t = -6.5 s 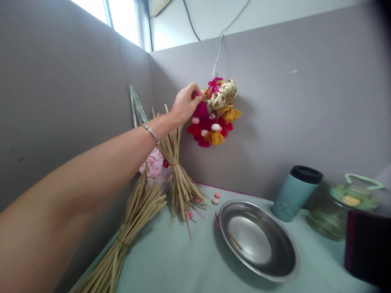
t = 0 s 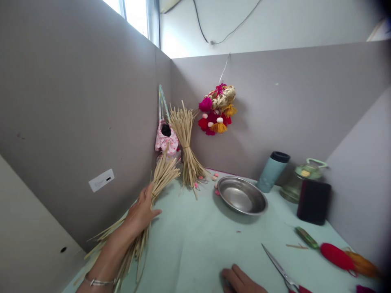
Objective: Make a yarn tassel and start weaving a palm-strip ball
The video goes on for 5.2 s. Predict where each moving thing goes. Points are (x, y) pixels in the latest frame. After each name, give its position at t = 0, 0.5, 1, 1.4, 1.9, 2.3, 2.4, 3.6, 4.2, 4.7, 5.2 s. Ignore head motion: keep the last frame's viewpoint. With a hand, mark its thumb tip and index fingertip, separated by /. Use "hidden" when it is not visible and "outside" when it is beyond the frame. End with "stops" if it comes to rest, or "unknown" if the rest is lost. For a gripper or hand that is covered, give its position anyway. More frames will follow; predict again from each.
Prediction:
tied bundle of long palm strips: (142, 212) (168, 243) (208, 264) (202, 249) (201, 249) (201, 247) (202, 249) (197, 246) (194, 240) (177, 222) (180, 225)
small bunch of loose palm strips: hidden hidden hidden hidden hidden hidden hidden outside (288, 287) stops
left hand: (156, 207)/(150, 183) (169, 241)/(176, 223) (215, 266)/(216, 245) (196, 261)/(219, 236) (187, 260)/(217, 239) (189, 257)/(216, 238) (191, 259)/(217, 241) (188, 252)/(217, 240) (186, 245)/(211, 229) (176, 225)/(192, 204) (178, 227)/(195, 206)

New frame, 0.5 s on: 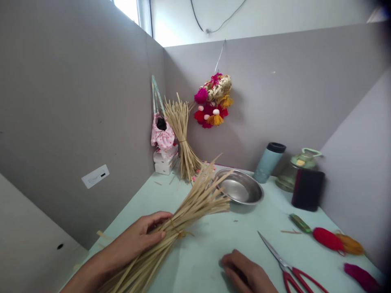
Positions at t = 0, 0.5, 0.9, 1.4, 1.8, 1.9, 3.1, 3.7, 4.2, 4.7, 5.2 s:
tied bundle of long palm strips: (165, 234) (205, 253) (200, 239) (199, 239) (199, 237) (200, 238) (196, 236) (192, 231) (175, 214) (178, 217) (187, 225)
small bunch of loose palm strips: hidden hidden hidden hidden hidden hidden (326, 284) (282, 269) stops
left hand: (167, 232)/(174, 215) (212, 254)/(214, 234) (195, 250)/(217, 226) (187, 250)/(216, 229) (188, 247)/(214, 228) (190, 248)/(215, 230) (187, 242)/(216, 229) (185, 236)/(209, 220) (175, 218)/(190, 197) (177, 220)/(193, 199) (184, 231)/(203, 211)

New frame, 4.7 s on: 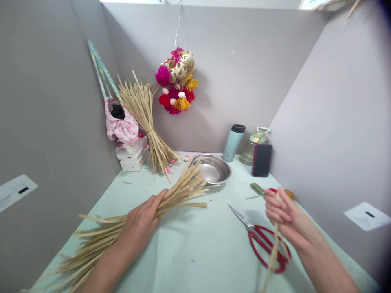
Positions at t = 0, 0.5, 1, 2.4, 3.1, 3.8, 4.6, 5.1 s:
tied bundle of long palm strips: (145, 216) (157, 223) (146, 217) (156, 226) (162, 229) (158, 224) (165, 233) (138, 216)
small bunch of loose palm strips: (249, 232) (249, 231) (278, 215) (250, 231) (246, 237) (283, 217) (250, 237) (258, 229)
left hand: (150, 218)/(166, 191) (159, 227)/(178, 200) (150, 220)/(167, 193) (178, 226)/(179, 204) (177, 233)/(184, 207) (169, 227)/(180, 205) (171, 234)/(190, 216) (150, 212)/(160, 194)

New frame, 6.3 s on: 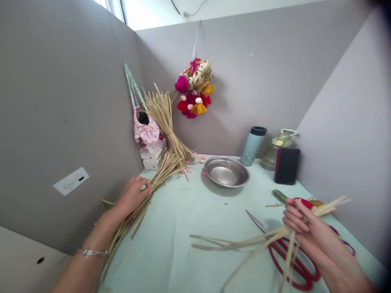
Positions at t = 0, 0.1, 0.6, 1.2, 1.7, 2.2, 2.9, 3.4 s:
tied bundle of long palm strips: (141, 195) (140, 197) (140, 197) (140, 191) (146, 189) stops
small bunch of loose palm strips: (275, 234) (274, 232) (271, 233) (273, 235) (258, 194) (246, 165) (226, 172) (225, 172)
left hand: (150, 188)/(150, 190) (148, 181)/(148, 185) (152, 191)/(152, 185) (153, 187)/(149, 177) (254, 212)/(244, 186) (230, 175)/(223, 177) (209, 162)/(209, 164) (215, 164)/(209, 155)
right hand: (290, 200)/(289, 203) (290, 199)/(288, 202) (286, 200)/(286, 205) (287, 198)/(285, 203) (273, 158)/(266, 165) (260, 154)/(257, 158) (243, 169)/(240, 173) (244, 173)/(241, 177)

